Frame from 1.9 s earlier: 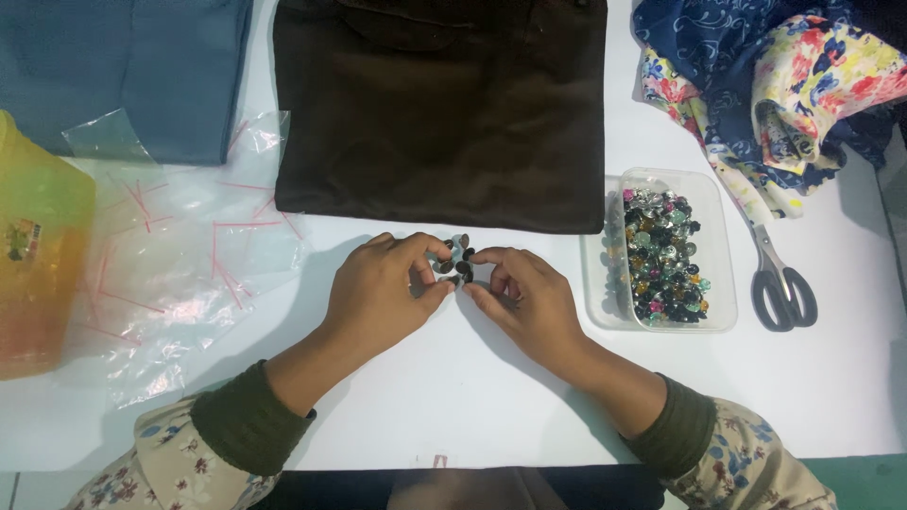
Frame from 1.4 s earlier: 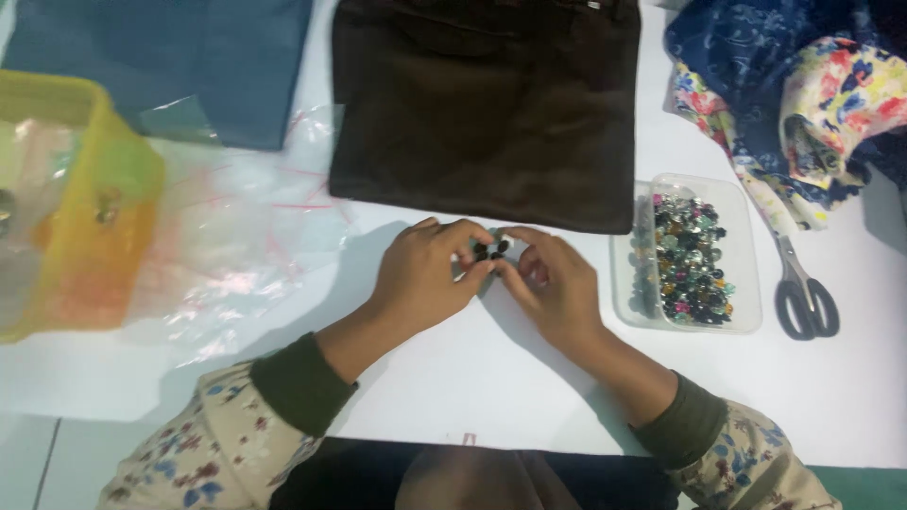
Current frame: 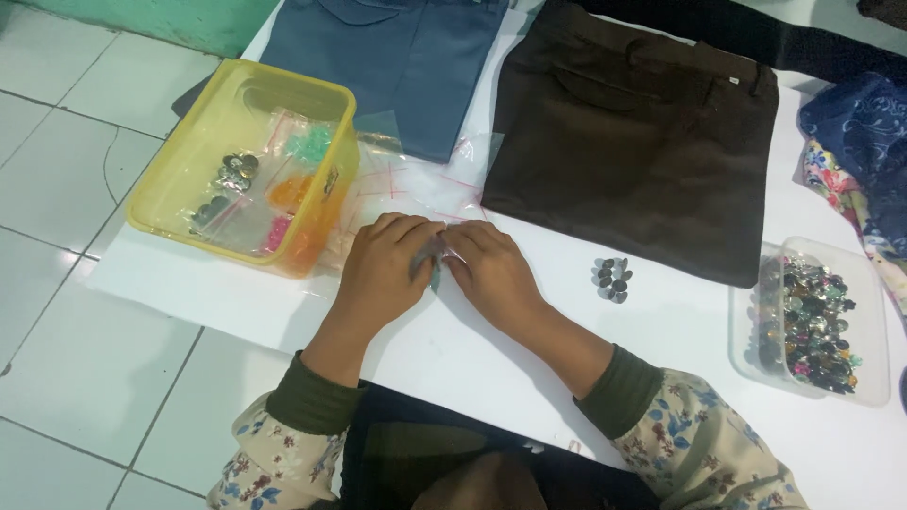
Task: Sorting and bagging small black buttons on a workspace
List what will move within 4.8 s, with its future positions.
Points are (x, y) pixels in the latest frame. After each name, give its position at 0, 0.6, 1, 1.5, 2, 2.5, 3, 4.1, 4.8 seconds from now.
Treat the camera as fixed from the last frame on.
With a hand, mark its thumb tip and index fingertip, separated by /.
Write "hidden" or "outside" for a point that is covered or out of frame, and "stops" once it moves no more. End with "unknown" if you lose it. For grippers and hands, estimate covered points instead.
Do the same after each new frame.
small clear zip bag: (429, 252) (485, 233) (619, 217) (634, 217) (623, 227) (605, 236) (603, 248) (592, 234) (596, 242)
small black button: (618, 296) (618, 296) (618, 296) (618, 296) hidden hidden hidden (615, 288) (619, 272)
left hand: (426, 259)/(441, 229) (491, 233)/(491, 217) (631, 207)/(621, 201) (621, 205)/(615, 206) (607, 227)/(604, 231) (623, 260)/(631, 223) (623, 284)/(643, 233) (605, 254)/(614, 209) (611, 263)/(619, 215)
right hand: (449, 257)/(441, 238) (501, 236)/(499, 226) (650, 211)/(643, 205) (653, 220)/(670, 198) (624, 242)/(631, 234) (627, 251)/(630, 236) (614, 282)/(621, 258) (634, 287)/(630, 281) (638, 302)/(645, 298)

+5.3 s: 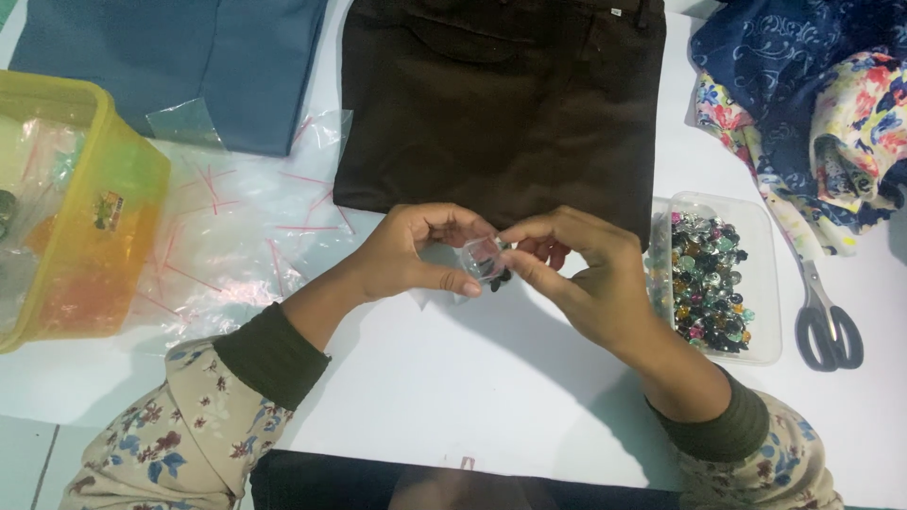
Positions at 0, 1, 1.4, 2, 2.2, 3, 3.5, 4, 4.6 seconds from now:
small black button: (500, 270) (517, 231) hidden hidden hidden hidden hidden hidden hidden
small black button: (486, 274) (486, 274) (486, 274) (486, 274) (486, 274) (485, 274) (484, 274) (484, 264) (484, 248)
left hand: (483, 298)/(493, 236) (476, 277)/(483, 220) (486, 282)/(491, 224) (479, 280)/(486, 223) (479, 280)/(486, 223) (481, 284)/(486, 230) (480, 273)/(485, 217) (478, 271)/(482, 216) (483, 279)/(487, 226)
right hand: (501, 257)/(505, 239) (526, 237)/(529, 233) (509, 248)/(506, 236) (510, 284)/(507, 273) (515, 290)/(511, 282) (491, 257)/(483, 241) (491, 271)/(487, 263) (497, 249)/(497, 246) (502, 247)/(492, 233)

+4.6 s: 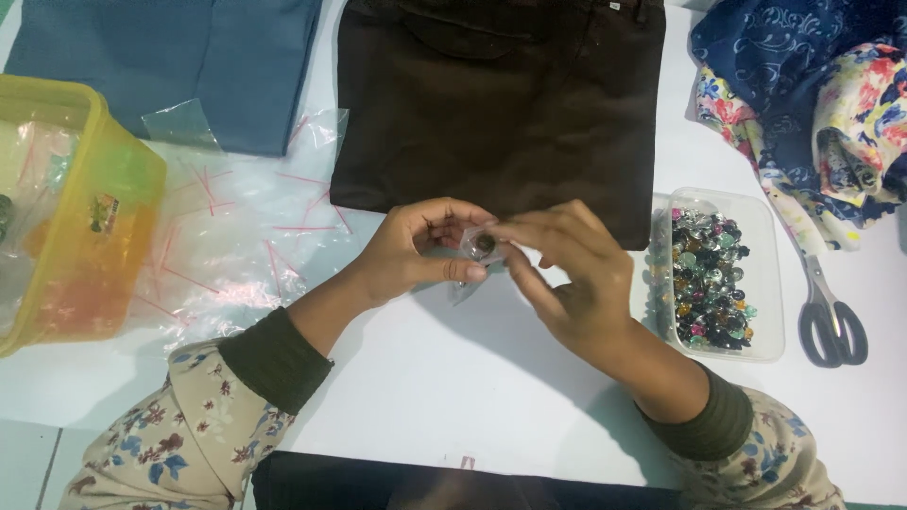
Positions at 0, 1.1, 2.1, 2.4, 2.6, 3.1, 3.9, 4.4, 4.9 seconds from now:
small clear zip bag: (471, 261) (458, 240) (463, 235) (473, 243) (480, 251) (470, 240) (479, 244) (468, 237) (484, 255)
small black button: (512, 260) (512, 260) (512, 260) (512, 260) (512, 260) (511, 264) (532, 209) hidden hidden
left hand: (485, 276)/(487, 222) (479, 254)/(478, 203) (484, 251)/(480, 198) (496, 264)/(491, 205) (501, 275)/(499, 217) (493, 259)/(488, 203) (499, 264)/(494, 204) (480, 231)/(489, 197) (501, 241)/(515, 231)
right hand: (503, 243)/(492, 228) (497, 251)/(494, 245) (493, 251)/(488, 256) (517, 223)/(516, 202) (511, 231)/(510, 201) (518, 270)/(513, 263) (531, 218)/(530, 204) (522, 253)/(512, 250) (513, 231)/(504, 212)

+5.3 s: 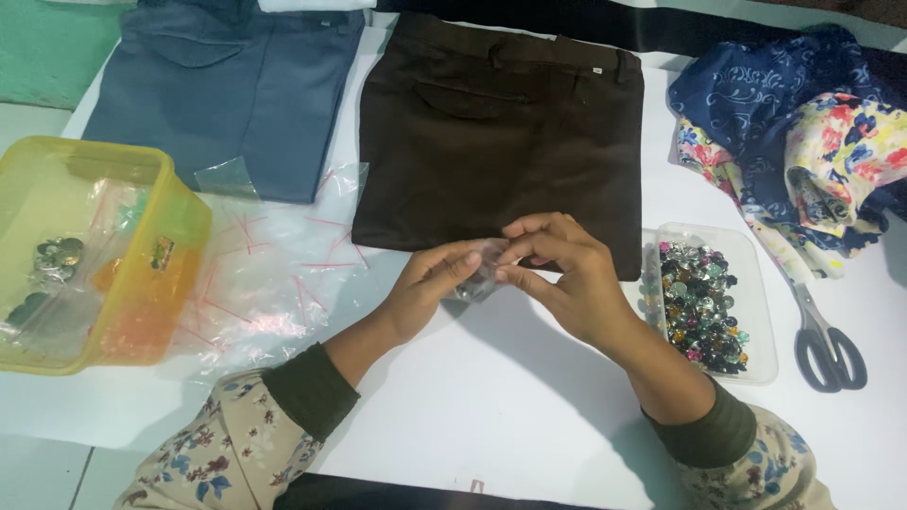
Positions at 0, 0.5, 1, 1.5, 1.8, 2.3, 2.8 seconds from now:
small clear zip bag: (476, 275) (472, 286) (385, 315) (84, 310) outside hidden hidden
left hand: (485, 252)/(505, 241) (481, 252)/(485, 259) (383, 271)/(390, 276) (20, 269)/(30, 264) outside (46, 239)/(45, 228) (102, 218)/(94, 196)
right hand: (499, 272)/(501, 261) (486, 261)/(489, 230) (394, 275)/(398, 268) (85, 270)/(80, 245) (36, 199)/(9, 148) (109, 243)/(118, 250) (171, 208)/(161, 192)

